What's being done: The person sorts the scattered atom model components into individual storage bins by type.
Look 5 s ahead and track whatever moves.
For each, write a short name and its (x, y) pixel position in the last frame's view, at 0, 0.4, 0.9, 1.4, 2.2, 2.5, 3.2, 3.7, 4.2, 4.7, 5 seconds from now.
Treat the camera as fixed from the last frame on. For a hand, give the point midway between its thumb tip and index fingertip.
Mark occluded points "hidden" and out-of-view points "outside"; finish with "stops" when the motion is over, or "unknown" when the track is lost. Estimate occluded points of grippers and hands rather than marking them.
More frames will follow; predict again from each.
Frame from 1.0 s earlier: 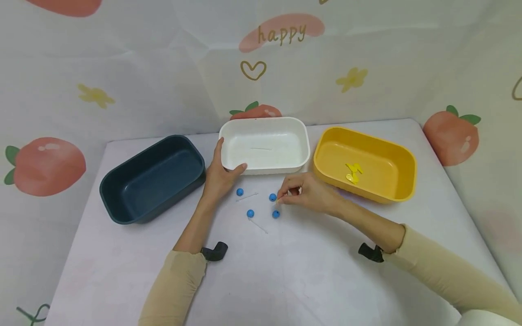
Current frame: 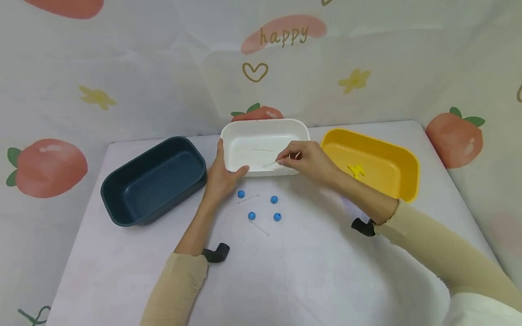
thin white stick: (270, 164) (264, 154) (258, 147) (257, 148) (259, 155) (258, 151) (255, 140) stops
right hand: (276, 162) (271, 151) (265, 144) (262, 144) (262, 152) (263, 152) (263, 148) (261, 144) (257, 153) (257, 173) (258, 184)

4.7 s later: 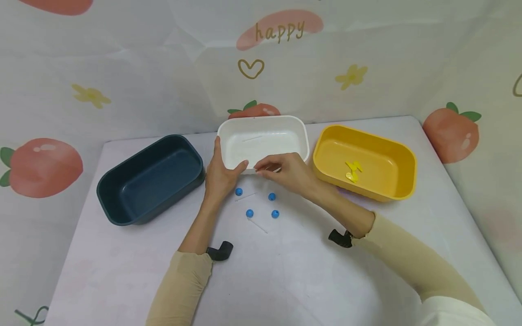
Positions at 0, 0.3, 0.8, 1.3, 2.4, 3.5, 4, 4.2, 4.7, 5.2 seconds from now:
thin white stick: (246, 197) (246, 197) (246, 197) (246, 197) (246, 197) (250, 192) (256, 170) (255, 164) (257, 148) (257, 139)
right hand: (254, 171) (255, 182) (253, 192) (252, 193) (252, 193) (259, 189) (264, 169) (261, 161) (264, 145) (265, 137)

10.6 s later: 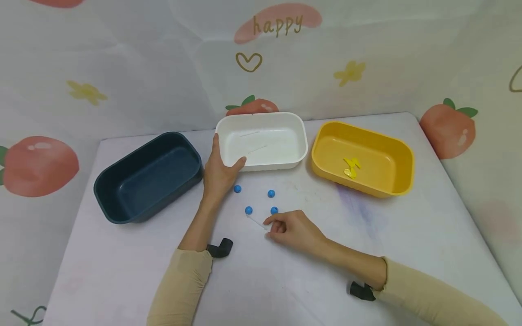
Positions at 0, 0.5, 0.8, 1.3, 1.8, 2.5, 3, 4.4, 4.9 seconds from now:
thin white stick: (257, 223) (257, 223) (254, 226) (250, 234) (252, 238) (254, 210) (256, 189) (262, 141) (257, 135)
right hand: (265, 233) (261, 233) (257, 234) (259, 235) (259, 236) (260, 210) (263, 191) (269, 138) (264, 134)

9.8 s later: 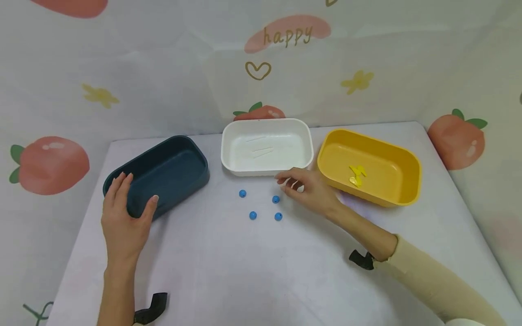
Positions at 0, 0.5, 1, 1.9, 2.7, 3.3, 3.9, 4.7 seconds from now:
small blue ball: (276, 199) (276, 199) (276, 199) (277, 199) (268, 194) (256, 182) (238, 170) (214, 152)
left hand: (137, 187) (114, 197) (110, 199) (118, 197) (123, 199) (128, 200) stops
right hand: (277, 184) (279, 196) (276, 199) (273, 201) (264, 197) (250, 186) (231, 173) (207, 154)

